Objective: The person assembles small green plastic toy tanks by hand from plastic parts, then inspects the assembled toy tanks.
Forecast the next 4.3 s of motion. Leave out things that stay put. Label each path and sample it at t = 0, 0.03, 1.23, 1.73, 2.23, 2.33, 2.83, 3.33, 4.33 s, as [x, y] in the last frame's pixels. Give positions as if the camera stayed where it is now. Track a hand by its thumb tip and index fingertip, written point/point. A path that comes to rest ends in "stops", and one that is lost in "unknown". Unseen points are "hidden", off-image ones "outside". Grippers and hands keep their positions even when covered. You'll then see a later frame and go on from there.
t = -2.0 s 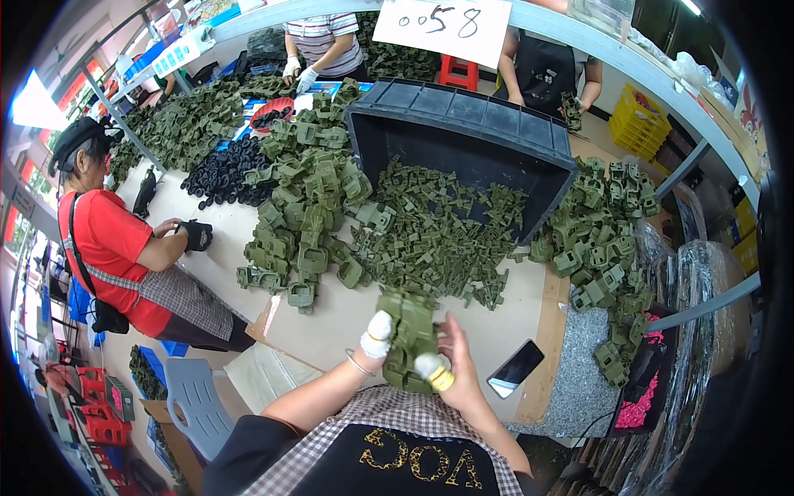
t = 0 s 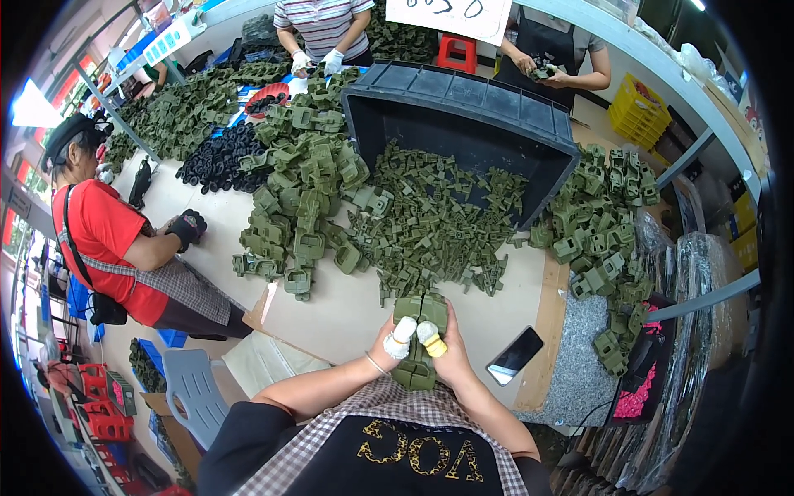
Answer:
green toy tank body: [418, 341] [418, 341] [414, 336] [414, 340] [414, 335] [414, 335] [415, 337] [416, 330] [397, 377]
left hand: [417, 327]/[419, 307] [417, 328]/[419, 306] [416, 320]/[421, 303] [416, 323]/[419, 306] [414, 313]/[419, 298] [410, 310]/[417, 297] [414, 318]/[415, 297] [406, 296]/[419, 289] [411, 374]/[416, 368]
right hand: [419, 335]/[446, 299] [419, 334]/[446, 299] [413, 336]/[439, 299] [414, 338]/[441, 304] [416, 333]/[440, 297] [418, 332]/[441, 296] [415, 335]/[442, 301] [433, 322]/[449, 298] [427, 387]/[428, 363]

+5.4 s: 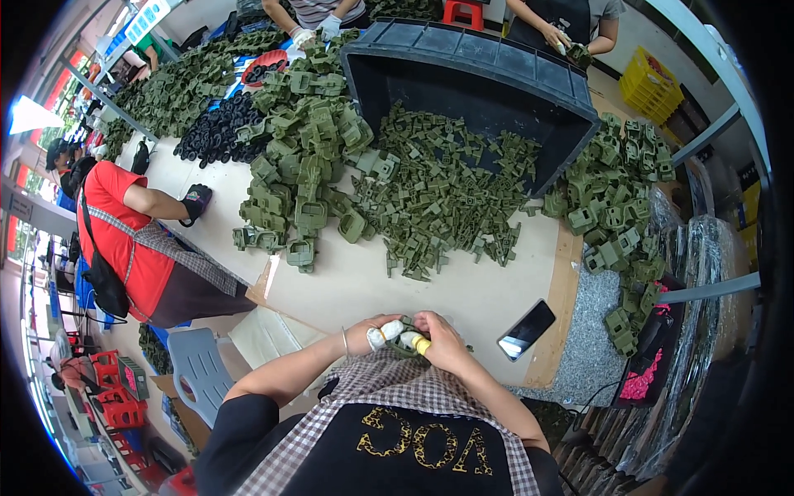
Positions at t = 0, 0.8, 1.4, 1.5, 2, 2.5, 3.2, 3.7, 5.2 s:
bunch of green tank shells: hidden hidden hidden hidden hidden [637, 304] [649, 273] [619, 288] [597, 318]
left hand: [396, 338]/[402, 316] [398, 331]/[406, 319] [400, 330]/[403, 318] [393, 317]/[395, 304] [280, 184]/[267, 180] [280, 184]/[267, 174] [574, 238]/[578, 216] [599, 234]/[602, 215] [504, 331]/[506, 323]
right hand: [413, 342]/[418, 318] [402, 344]/[413, 323] [403, 345]/[412, 323] [414, 336]/[423, 310] [479, 319]/[486, 304] [603, 318]/[622, 316] [630, 289]/[646, 282] [632, 272]/[644, 268] [525, 322]/[523, 293]

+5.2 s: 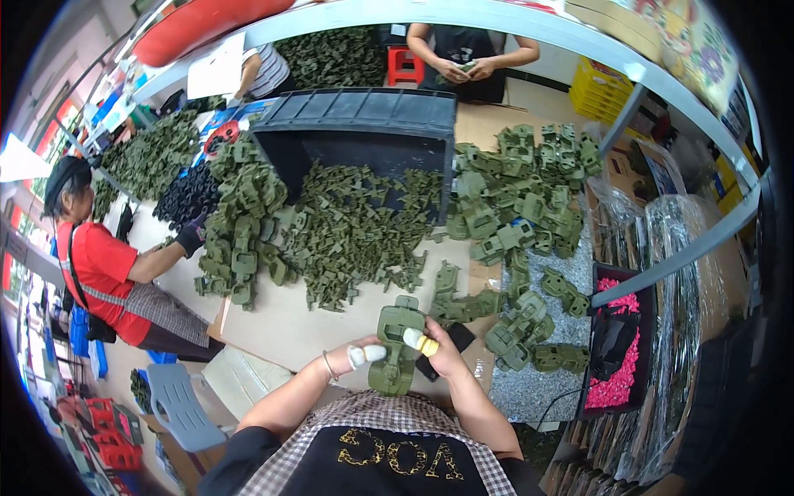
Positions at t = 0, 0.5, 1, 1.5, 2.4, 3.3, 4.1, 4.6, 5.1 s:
green tank half shell: [388, 347] [339, 352] [322, 338] [287, 311] [291, 325] [304, 328] [311, 356] [307, 375] [308, 366]
green tank half shell: [406, 345] [354, 352] [332, 343] [367, 332] [367, 341] stops
left hand: [386, 346]/[398, 341] [340, 334]/[351, 326] [314, 314]/[326, 314] [286, 275]/[298, 282] [286, 293]/[307, 311] [293, 305]/[325, 319] [298, 352]/[319, 327] [300, 377]/[304, 366] [309, 369]/[317, 359]
right hand: [412, 338]/[414, 312] [358, 349]/[365, 321] [334, 329]/[346, 309] [366, 309]/[380, 299] [419, 294]/[424, 292] [377, 333]/[379, 317] [341, 365]/[340, 358] [333, 363]/[325, 351] [328, 364]/[326, 358]

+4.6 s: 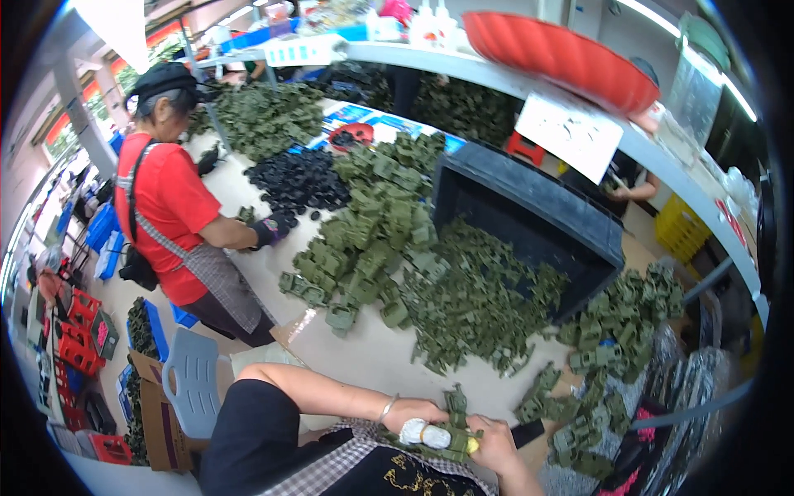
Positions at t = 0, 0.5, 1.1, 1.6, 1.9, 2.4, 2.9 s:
green tank half shell: [434, 440] [424, 427] [422, 419] [443, 425] [438, 402] [431, 350] [441, 353]
left hand: [429, 442]/[434, 431] [424, 431]/[433, 422] [427, 426]/[435, 420] [435, 429]/[451, 415] [414, 410]/[427, 394] [408, 367]/[415, 369] [418, 356]/[433, 366]
right hand: [466, 435]/[464, 422] [448, 431]/[449, 425] [451, 431]/[455, 420] [460, 429]/[463, 421] [463, 408]/[457, 408] [495, 376]/[502, 369] [496, 385]/[502, 372]

